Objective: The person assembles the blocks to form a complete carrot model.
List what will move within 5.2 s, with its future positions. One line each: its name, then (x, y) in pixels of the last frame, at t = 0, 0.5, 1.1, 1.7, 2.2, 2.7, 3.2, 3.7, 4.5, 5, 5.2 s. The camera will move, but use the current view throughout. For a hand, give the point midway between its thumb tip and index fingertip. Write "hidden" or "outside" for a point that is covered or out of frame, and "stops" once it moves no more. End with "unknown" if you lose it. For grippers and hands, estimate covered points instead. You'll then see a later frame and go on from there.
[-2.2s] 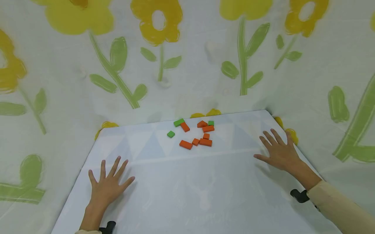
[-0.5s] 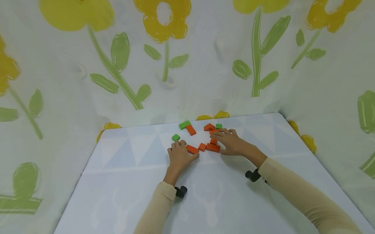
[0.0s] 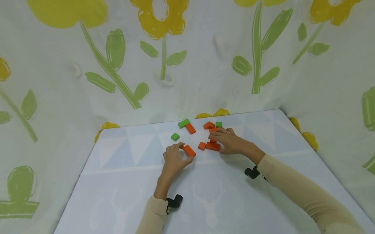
orange rectangular block: (189, 151) (181, 168) (181, 174) stops
orange rectangular block: (213, 146) (213, 146) (211, 146) (212, 148) (200, 164) (191, 170) stops
left hand: (188, 152) (181, 169) (180, 175) stops
right hand: (213, 145) (212, 145) (210, 146) (209, 150) (197, 165) (188, 172) (186, 173) (189, 165) (212, 135) (215, 132) (216, 132)

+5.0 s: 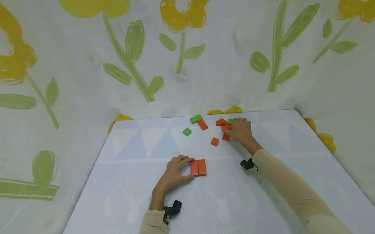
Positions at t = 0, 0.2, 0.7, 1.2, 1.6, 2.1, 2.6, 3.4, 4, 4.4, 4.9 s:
orange rectangular block: (227, 127) (227, 127) (230, 126) (223, 135) (218, 148) (213, 160) (210, 165) stops
right hand: (228, 129) (229, 129) (231, 128) (223, 137) (218, 149) (212, 162) (209, 167) (210, 165) (216, 142) (215, 142) (213, 147)

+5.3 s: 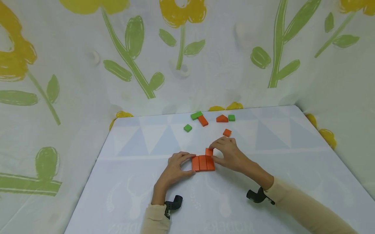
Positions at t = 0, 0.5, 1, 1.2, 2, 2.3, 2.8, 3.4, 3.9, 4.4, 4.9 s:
small orange square block: (209, 152) (203, 169) (201, 174) stops
small orange square block: (227, 133) (227, 133) (227, 133) (227, 133) (227, 133) (227, 133) (227, 133) (226, 137) (219, 149) (213, 164) (210, 171)
right hand: (210, 155) (203, 171) (201, 176) (201, 177) (205, 165) (218, 139) (227, 133) (225, 137) (220, 150) (213, 165) (210, 174)

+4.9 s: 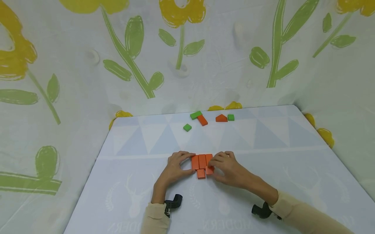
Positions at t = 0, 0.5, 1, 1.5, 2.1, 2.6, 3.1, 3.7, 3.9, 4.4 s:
orange rectangular block: (203, 120) (203, 120) (203, 120) (203, 120) (203, 120) (203, 120) (202, 119) (207, 122) (207, 125) (207, 130)
right hand: (209, 172) (209, 175) (208, 176) (211, 160) (209, 132) (206, 122) (205, 123) (210, 124) (210, 127) (211, 133)

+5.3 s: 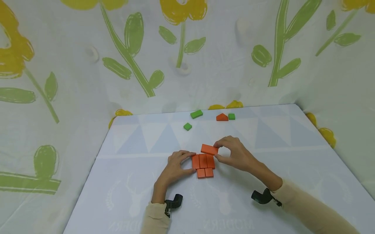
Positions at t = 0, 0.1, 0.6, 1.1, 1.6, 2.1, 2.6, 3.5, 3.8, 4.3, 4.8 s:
orange rectangular block: (209, 150) (210, 153) (208, 168) (207, 180) stops
orange triangular block: (222, 118) (222, 118) (222, 118) (222, 118) (222, 118) (222, 118) (222, 118) (222, 117) (221, 117) (223, 118) (223, 132)
right hand: (214, 153) (214, 156) (213, 170) (212, 181) (211, 183) (211, 182) (215, 164) (223, 114) (222, 116) (223, 119) (222, 134)

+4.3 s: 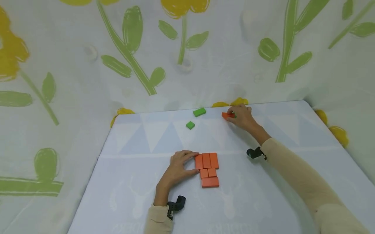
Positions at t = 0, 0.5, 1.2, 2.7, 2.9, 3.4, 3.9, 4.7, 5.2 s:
orange triangular block: (227, 116) (228, 132) (221, 161) (210, 190) stops
right hand: (227, 118) (226, 133) (221, 165) (210, 194) (210, 193) (211, 190) (214, 154) (206, 113) (201, 112)

